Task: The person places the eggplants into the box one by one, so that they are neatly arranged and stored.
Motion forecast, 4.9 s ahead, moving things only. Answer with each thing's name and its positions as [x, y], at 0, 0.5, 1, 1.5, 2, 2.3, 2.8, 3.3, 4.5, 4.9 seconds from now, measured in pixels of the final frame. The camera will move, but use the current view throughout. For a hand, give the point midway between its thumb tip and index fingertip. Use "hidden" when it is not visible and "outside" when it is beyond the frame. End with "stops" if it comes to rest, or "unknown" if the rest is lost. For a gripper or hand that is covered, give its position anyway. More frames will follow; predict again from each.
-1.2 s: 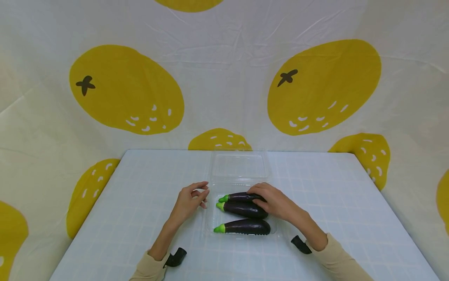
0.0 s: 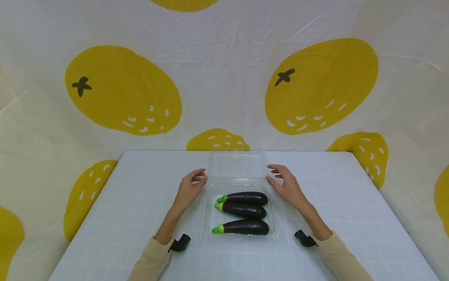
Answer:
clear plastic hinged box lid: [238, 165] [238, 165] [238, 165] [238, 159] [238, 155] [239, 155] [239, 156] [240, 161] [241, 184] [241, 193]
left hand: [205, 175] [204, 170] [205, 171] [206, 170] [207, 170] [206, 171] [205, 171] [204, 175] [200, 183] [201, 188]
right hand: [267, 174] [269, 170] [268, 171] [268, 169] [270, 167] [271, 169] [273, 170] [275, 175] [280, 186] [281, 194]

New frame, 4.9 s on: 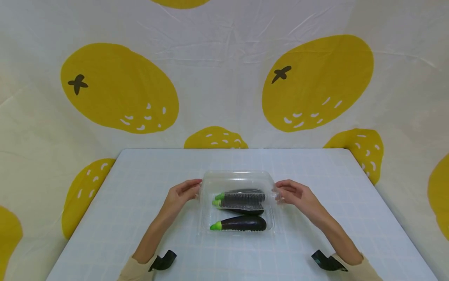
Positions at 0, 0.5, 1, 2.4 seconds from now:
clear plastic hinged box lid: [239, 190] [238, 199] [238, 201] [238, 203]
left hand: [198, 186] [198, 193] [199, 196] [199, 216]
right hand: [278, 191] [277, 198] [276, 201] [278, 225]

